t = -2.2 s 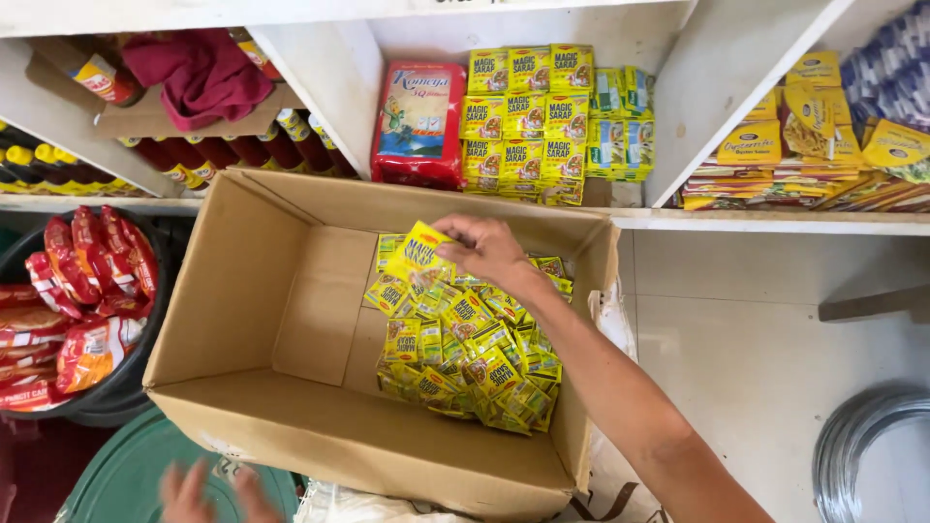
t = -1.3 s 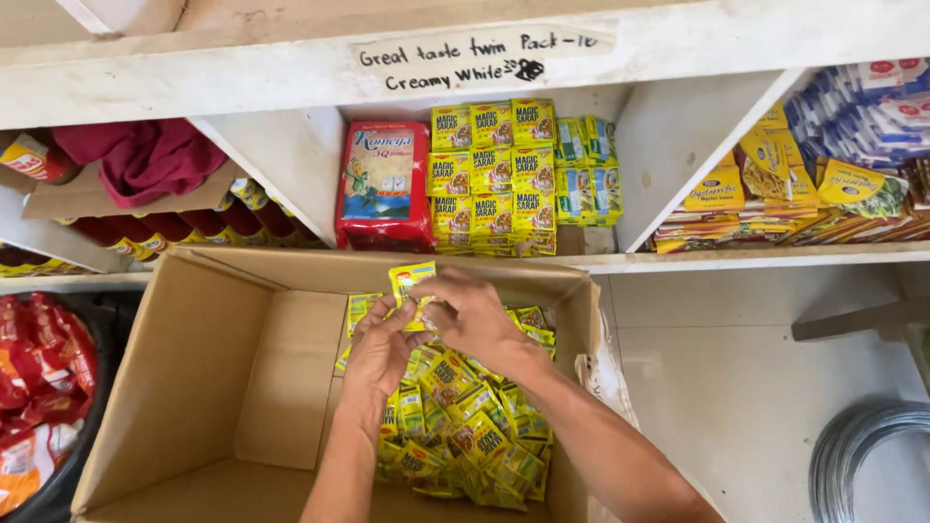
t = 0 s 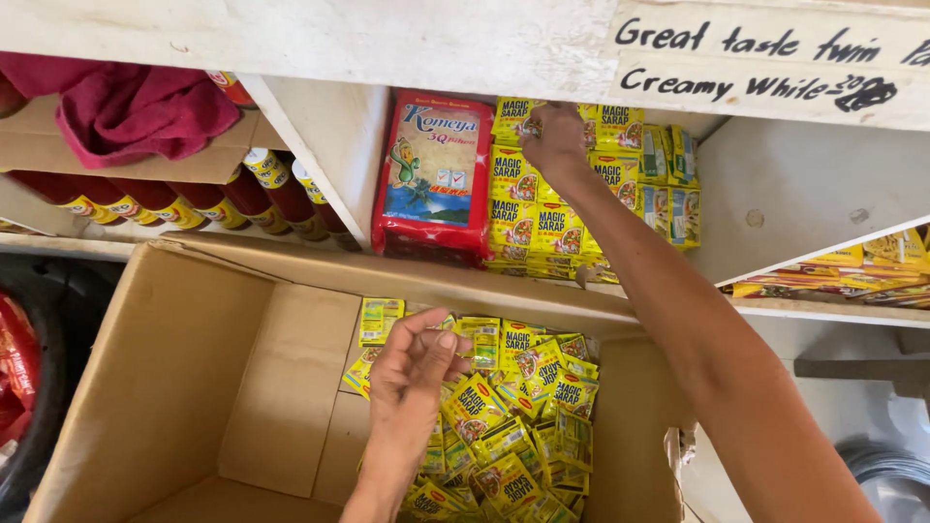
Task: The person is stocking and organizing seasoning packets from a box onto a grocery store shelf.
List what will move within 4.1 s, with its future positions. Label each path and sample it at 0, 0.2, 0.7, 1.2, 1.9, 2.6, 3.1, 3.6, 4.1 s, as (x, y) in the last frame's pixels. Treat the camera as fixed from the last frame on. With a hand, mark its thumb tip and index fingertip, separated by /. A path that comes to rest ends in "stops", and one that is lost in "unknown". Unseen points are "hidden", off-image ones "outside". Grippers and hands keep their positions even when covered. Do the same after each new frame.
yellow Magic Sarap seasoning packet: (561, 122) (565, 124) (573, 125) (572, 129) (577, 126) stops
left hand: (449, 341)/(447, 318) (449, 340)/(449, 319) (451, 340)/(448, 317) (452, 339)/(448, 317) (454, 339)/(450, 316) (452, 329)/(438, 297) (386, 336)/(387, 311) (406, 376)/(366, 347) (398, 376)/(393, 342)
right hand: (526, 141)/(534, 119) (526, 142)/(532, 123) (528, 143)/(511, 124) (580, 157)/(571, 108) (536, 151)/(514, 122) (497, 168)/(483, 145) (430, 373)/(441, 360) (454, 355)/(454, 336) (458, 361)/(441, 332)

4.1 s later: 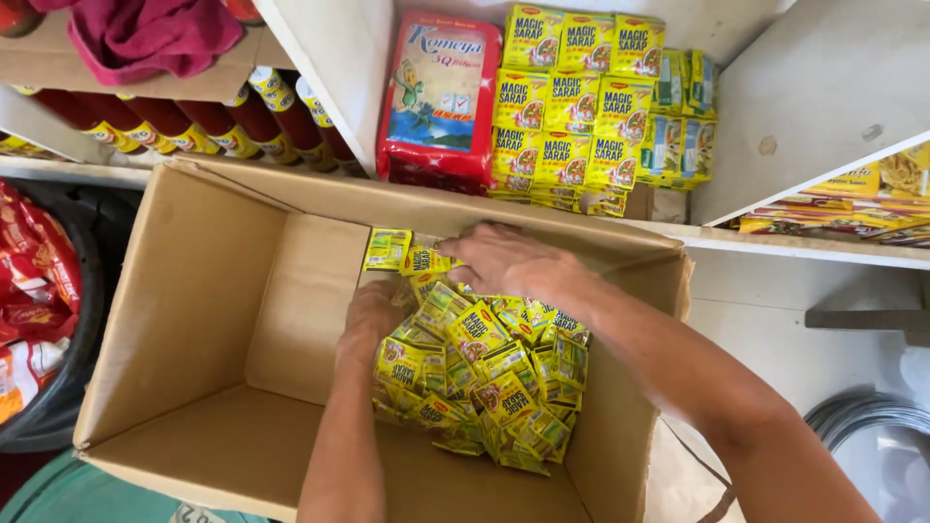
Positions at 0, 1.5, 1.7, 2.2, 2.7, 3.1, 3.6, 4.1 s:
yellow Magic Sarap seasoning packet: hidden (407, 238) (408, 226) (416, 231) (418, 228) (413, 210) (448, 180) (515, 116)
left hand: (404, 305)/(399, 274) (390, 254)/(366, 203) (390, 248)/(366, 208) (386, 248)/(365, 212) (394, 250)/(385, 226) (387, 245)/(370, 213) (384, 236)/(387, 221) (395, 237)/(396, 215)
right hand: (457, 281)/(442, 256) (432, 251)/(420, 233) (431, 244)/(416, 226) (443, 263)/(408, 230) (438, 261)/(416, 242) (429, 238)/(418, 207) (448, 210)/(444, 175) (509, 142)/(509, 115)

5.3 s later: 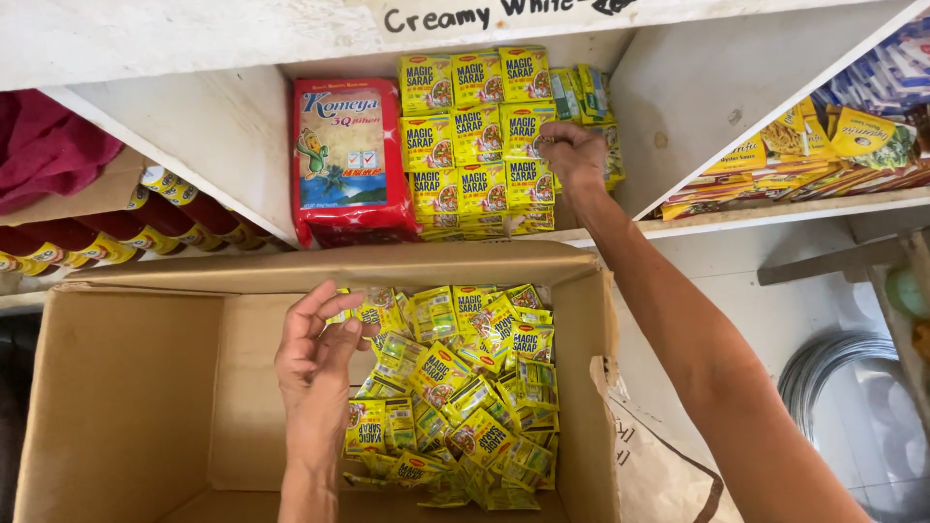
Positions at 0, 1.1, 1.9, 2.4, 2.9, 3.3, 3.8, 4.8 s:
left hand: (356, 321)/(333, 286) (357, 324)/(338, 289) (314, 311)/(295, 284) (324, 325)/(303, 303) (371, 349)/(352, 319) (379, 346)/(347, 316) (325, 316)/(324, 306) (359, 320)/(351, 295)
right hand: (539, 145)/(539, 131) (511, 161)/(515, 118) (362, 323)/(362, 302) (369, 330)/(367, 311) (376, 337)/(367, 314) (376, 340)/(370, 319) (377, 334)/(368, 312) (350, 319)/(330, 263)

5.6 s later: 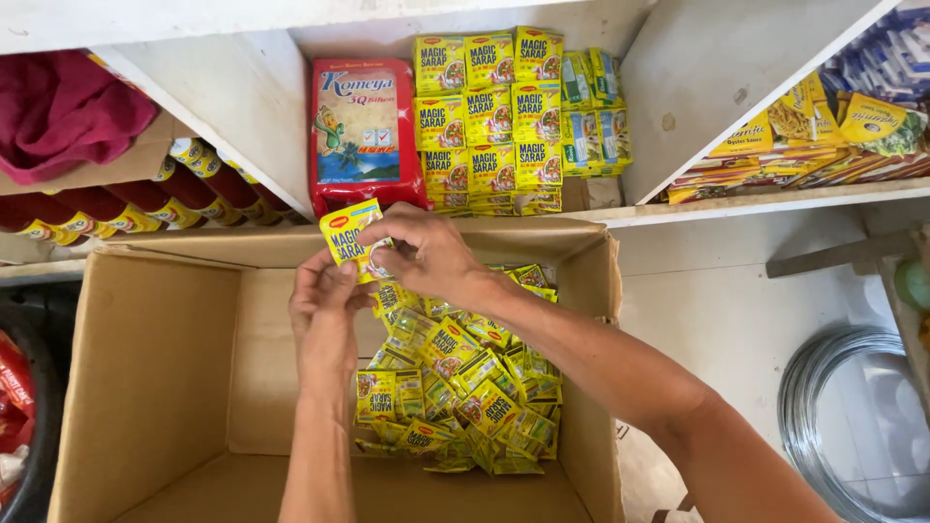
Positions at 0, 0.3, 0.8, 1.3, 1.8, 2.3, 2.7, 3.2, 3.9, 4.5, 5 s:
yellow Magic Sarap seasoning packet: (357, 241) (360, 220) (371, 205) (497, 124) (471, 183) (459, 175) stops
left hand: (351, 264)/(346, 251) (372, 266)/(331, 234) (396, 268)/(332, 219) (392, 271)/(336, 223) (395, 267)/(339, 219) (396, 267)/(340, 218) (396, 266)/(339, 219) (397, 266)/(340, 220) (399, 270)/(343, 225) (401, 277)/(352, 237) (399, 279)/(353, 238)
right hand: (377, 258)/(363, 242) (381, 237)/(364, 216) (385, 220)/(378, 202) (522, 127)/(514, 110) (492, 185)/(487, 176) (480, 178)/(478, 169) (475, 174)/(469, 168) (474, 180)/(468, 164) (477, 212)/(445, 169) (468, 188)/(460, 167) (470, 184)/(458, 170)

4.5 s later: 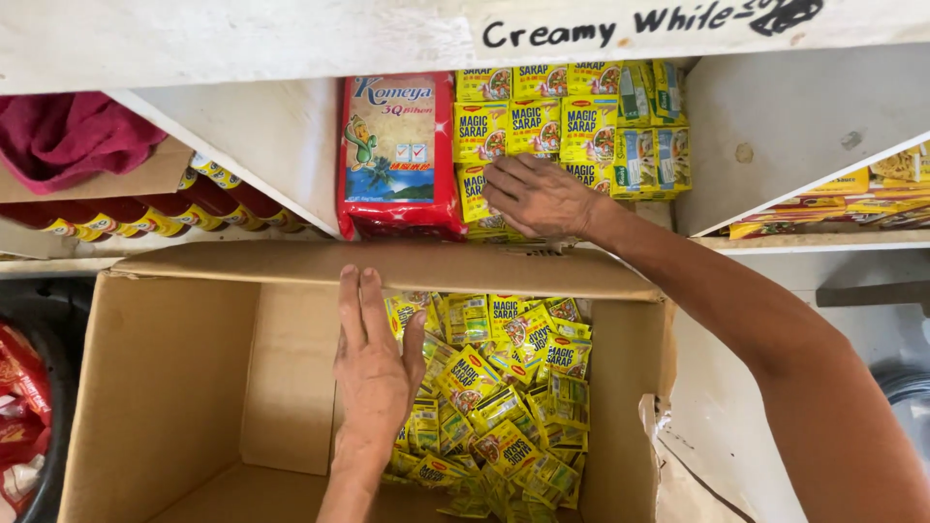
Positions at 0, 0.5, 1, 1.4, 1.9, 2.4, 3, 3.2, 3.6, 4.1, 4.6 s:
right hand: (498, 211)/(491, 187) (501, 205)/(489, 189) (502, 229)/(483, 227) (496, 228)/(498, 207) (498, 218)/(499, 198) (490, 219)/(495, 201) (499, 208)/(506, 196) (498, 211)/(505, 198) (490, 226)/(501, 201) (495, 217)/(502, 197) (499, 219)/(494, 203)

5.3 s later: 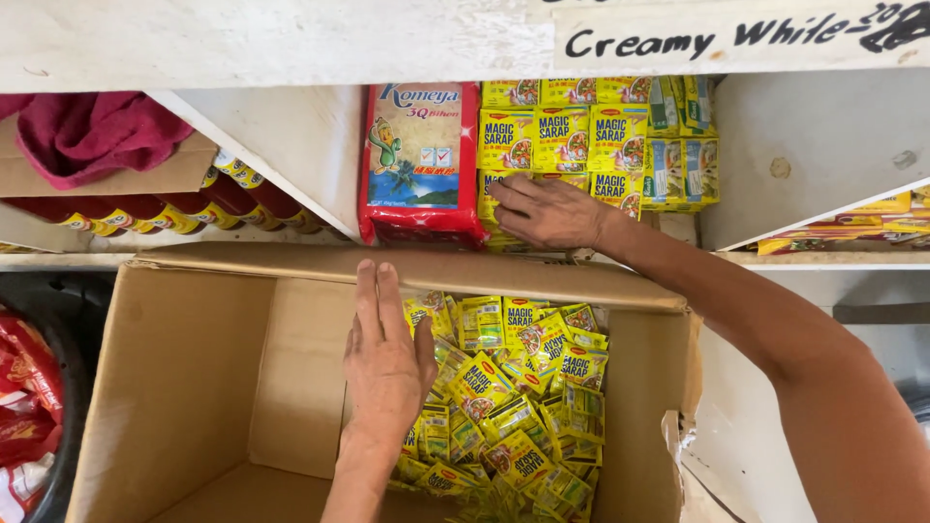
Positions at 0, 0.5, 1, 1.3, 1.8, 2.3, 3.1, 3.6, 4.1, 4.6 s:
right hand: (514, 228)/(509, 213) (523, 221)/(499, 208) (507, 228)/(500, 204) (511, 230)/(504, 207) (524, 196)/(521, 181) (530, 224)/(523, 195) (503, 218)/(502, 180) (532, 207)/(523, 173) (575, 213)/(563, 199) (545, 213)/(507, 199)

